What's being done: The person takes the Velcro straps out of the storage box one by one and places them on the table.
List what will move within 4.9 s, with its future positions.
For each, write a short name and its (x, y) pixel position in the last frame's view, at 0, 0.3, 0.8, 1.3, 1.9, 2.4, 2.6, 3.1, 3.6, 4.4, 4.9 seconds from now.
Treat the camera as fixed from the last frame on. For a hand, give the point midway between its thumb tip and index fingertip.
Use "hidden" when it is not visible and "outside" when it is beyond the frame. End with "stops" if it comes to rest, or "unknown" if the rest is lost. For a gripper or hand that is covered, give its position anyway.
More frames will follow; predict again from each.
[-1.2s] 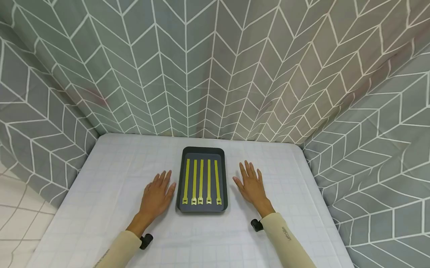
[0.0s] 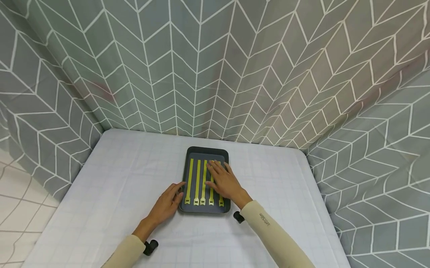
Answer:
yellow Velcro strap: (190, 181) (190, 181) (190, 181) (189, 181) (191, 183) (189, 182) (189, 181) (196, 175) (203, 172) (214, 171) (225, 171)
right hand: (204, 174) (197, 175) (189, 178) (185, 182) (185, 183) (182, 182) (185, 179) (194, 175) (200, 174) (211, 172) (221, 172)

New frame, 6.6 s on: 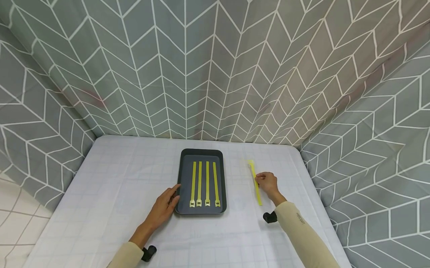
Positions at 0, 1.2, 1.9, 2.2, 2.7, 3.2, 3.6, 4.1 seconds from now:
right hand: (255, 179) (265, 180) (265, 181) (265, 180) (260, 174) (249, 170) (238, 168) (224, 166)

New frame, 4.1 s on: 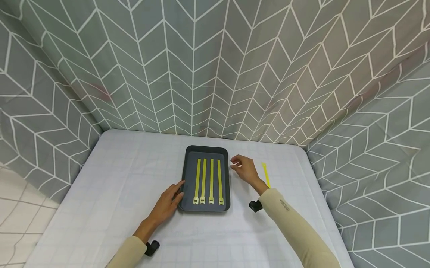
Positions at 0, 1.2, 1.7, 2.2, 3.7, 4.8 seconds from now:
right hand: (229, 165) (202, 172) (194, 181) (193, 183) (193, 181) (197, 176)

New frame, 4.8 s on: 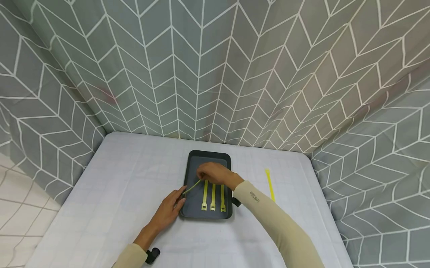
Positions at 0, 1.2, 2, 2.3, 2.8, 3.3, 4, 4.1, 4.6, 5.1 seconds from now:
yellow Velcro strap: (202, 179) (215, 167) (232, 168) (238, 171) (249, 178) (257, 184) (261, 188) stops
right hand: (199, 181) (211, 169) (229, 168) (235, 170) (247, 177) (255, 182) (260, 187) stops

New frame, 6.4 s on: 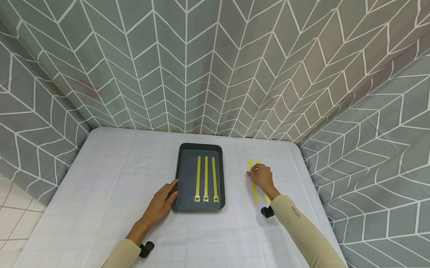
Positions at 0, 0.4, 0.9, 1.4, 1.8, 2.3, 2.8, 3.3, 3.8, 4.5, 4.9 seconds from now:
right hand: (249, 173) (244, 169) (232, 168) (224, 167) (219, 164) (212, 164) (203, 169) (196, 179) (193, 183) stops

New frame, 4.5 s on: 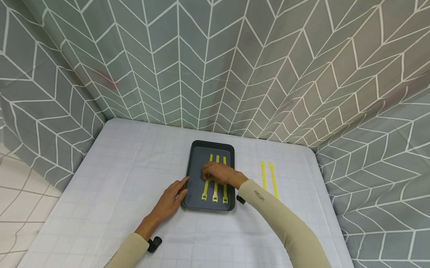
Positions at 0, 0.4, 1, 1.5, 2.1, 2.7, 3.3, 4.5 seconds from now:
yellow Velcro strap: (208, 178) (206, 179) (204, 177) (210, 169) (221, 163) (236, 164) (244, 169) (256, 180)
right hand: (204, 182) (204, 182) (201, 180) (204, 172) (216, 165) (233, 163) (242, 165) (255, 177)

